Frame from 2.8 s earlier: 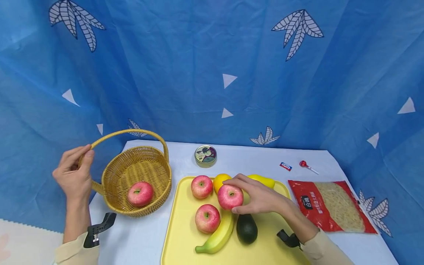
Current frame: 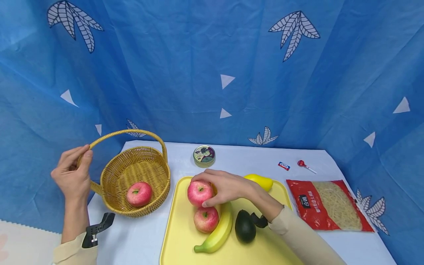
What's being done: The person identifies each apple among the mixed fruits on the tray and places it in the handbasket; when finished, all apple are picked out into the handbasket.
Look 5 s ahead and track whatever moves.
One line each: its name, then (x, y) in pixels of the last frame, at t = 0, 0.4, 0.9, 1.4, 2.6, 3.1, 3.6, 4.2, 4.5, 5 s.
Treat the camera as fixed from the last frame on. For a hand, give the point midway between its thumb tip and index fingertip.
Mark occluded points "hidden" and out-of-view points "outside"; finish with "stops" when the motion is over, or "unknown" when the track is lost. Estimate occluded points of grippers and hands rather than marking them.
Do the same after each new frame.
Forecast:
red apple: (200, 193) (196, 192) (192, 191) (187, 190) (168, 185) (164, 183) (160, 182) (155, 180) (154, 180) (152, 183)
right hand: (196, 195) (192, 195) (186, 193) (182, 192) (163, 187) (159, 184) (154, 185) (149, 182) (148, 182) (147, 186)

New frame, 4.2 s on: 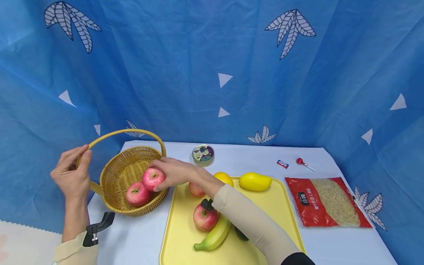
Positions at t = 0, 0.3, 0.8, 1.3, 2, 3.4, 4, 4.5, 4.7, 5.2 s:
red apple: (154, 179) (153, 179) (151, 182) (148, 187) (143, 190) (136, 191) (131, 194) stops
red apple: (138, 194) (138, 194) (134, 196) (130, 197) (123, 197) (119, 185) (119, 179) stops
right hand: (148, 181) (147, 181) (146, 186) (143, 190) (138, 194) (130, 194) (127, 194) stops

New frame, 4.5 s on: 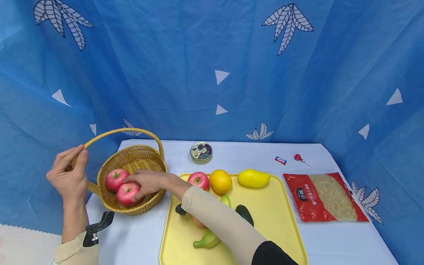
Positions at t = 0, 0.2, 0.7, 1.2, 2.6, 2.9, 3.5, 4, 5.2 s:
right hand: (124, 195) (124, 193) (124, 193) (125, 193) (129, 186) (134, 189) (160, 189) (177, 194) (196, 211)

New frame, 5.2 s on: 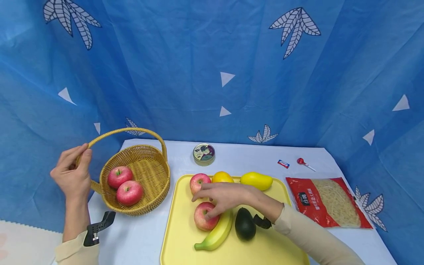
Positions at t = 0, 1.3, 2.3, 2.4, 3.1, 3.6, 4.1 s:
right hand: (198, 213) (199, 222) (200, 223) (200, 223) (199, 221) (197, 220) (196, 219)

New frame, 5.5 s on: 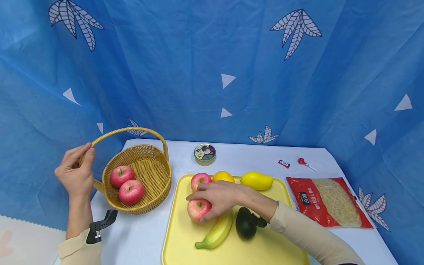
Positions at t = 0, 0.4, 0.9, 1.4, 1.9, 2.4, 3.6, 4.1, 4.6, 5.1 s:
red-yellow apple: (199, 210) (198, 209) (194, 208) (188, 207) (185, 204) (182, 199) (173, 195) (172, 192) (167, 190) (164, 188)
right hand: (192, 213) (191, 213) (187, 212) (181, 212) (177, 208) (173, 203) (164, 199) (163, 194) (158, 192) (155, 189)

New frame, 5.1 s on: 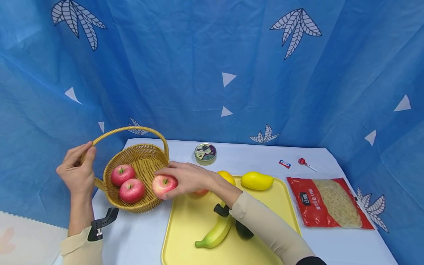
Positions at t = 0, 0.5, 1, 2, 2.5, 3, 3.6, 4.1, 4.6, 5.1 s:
red-yellow apple: (165, 186) (159, 186) (153, 185) (148, 186) (146, 189) (144, 191) (142, 191) (142, 192) (140, 193) (137, 191)
red apple: (123, 175) (123, 175) (123, 175) (123, 175) (123, 175) (123, 175) (123, 175) (123, 175) (124, 169) (128, 165)
right hand: (156, 188) (150, 188) (144, 186) (140, 188) (138, 191) (136, 193) (134, 193) (133, 195) (131, 196) (128, 193)

